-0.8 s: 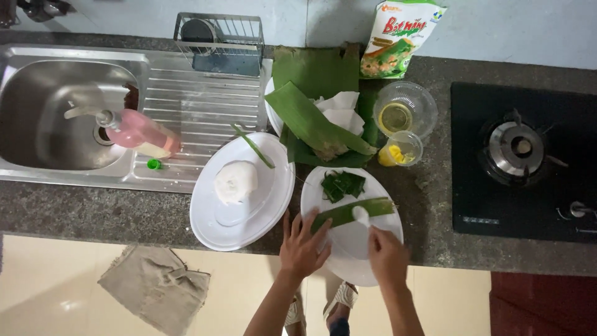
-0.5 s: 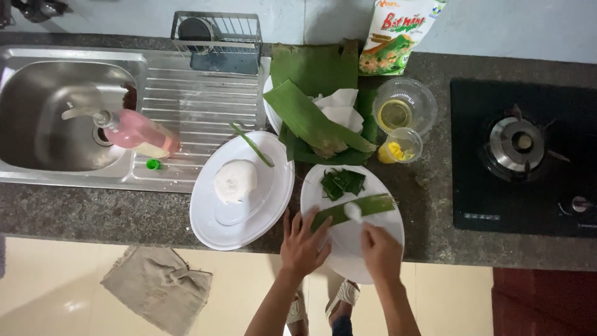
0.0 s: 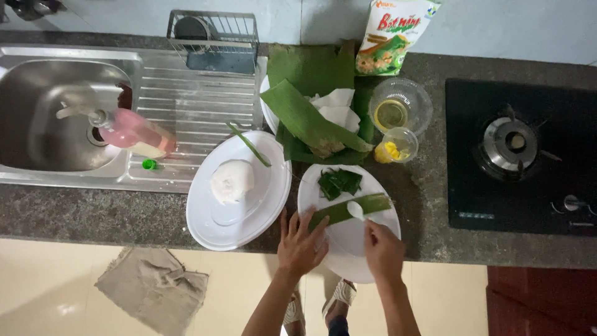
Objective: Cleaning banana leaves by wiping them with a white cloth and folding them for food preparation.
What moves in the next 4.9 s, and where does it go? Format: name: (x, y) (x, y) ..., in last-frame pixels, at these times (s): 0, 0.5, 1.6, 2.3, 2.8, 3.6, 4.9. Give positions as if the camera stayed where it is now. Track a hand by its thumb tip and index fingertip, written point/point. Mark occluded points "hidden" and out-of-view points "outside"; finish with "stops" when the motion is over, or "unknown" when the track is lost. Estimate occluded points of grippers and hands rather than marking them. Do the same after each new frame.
white plastic spoon: (360, 216) (391, 202) (259, 195) (259, 198) (249, 195) (236, 196) (238, 198)
left hand: (327, 237)/(327, 218) (328, 239)/(326, 219) (331, 242)/(323, 211) (331, 240)/(323, 211) (323, 231)/(321, 207) (300, 213)/(298, 196) (310, 216)/(305, 211)
right hand: (366, 229)/(367, 222) (408, 212)/(397, 229) (269, 205)/(263, 202) (266, 198)/(263, 198) (251, 200)/(248, 193) (238, 199)/(234, 197) (244, 204)/(238, 206)

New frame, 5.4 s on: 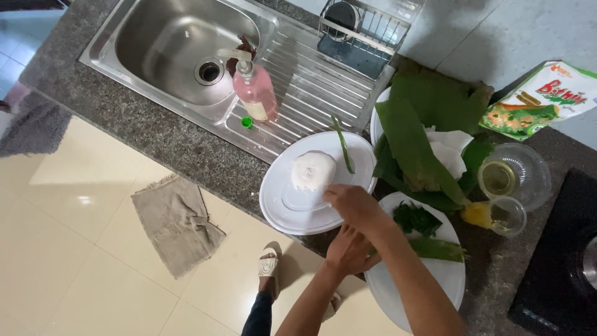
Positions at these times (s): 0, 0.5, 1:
white plastic spoon: (320, 199) (387, 206) (424, 276)
left hand: (386, 244)/(379, 238) (376, 245)/(386, 223) (336, 190)/(338, 183)
right hand: (328, 199)/(327, 203) (389, 207)/(387, 208) (434, 277)/(426, 275)

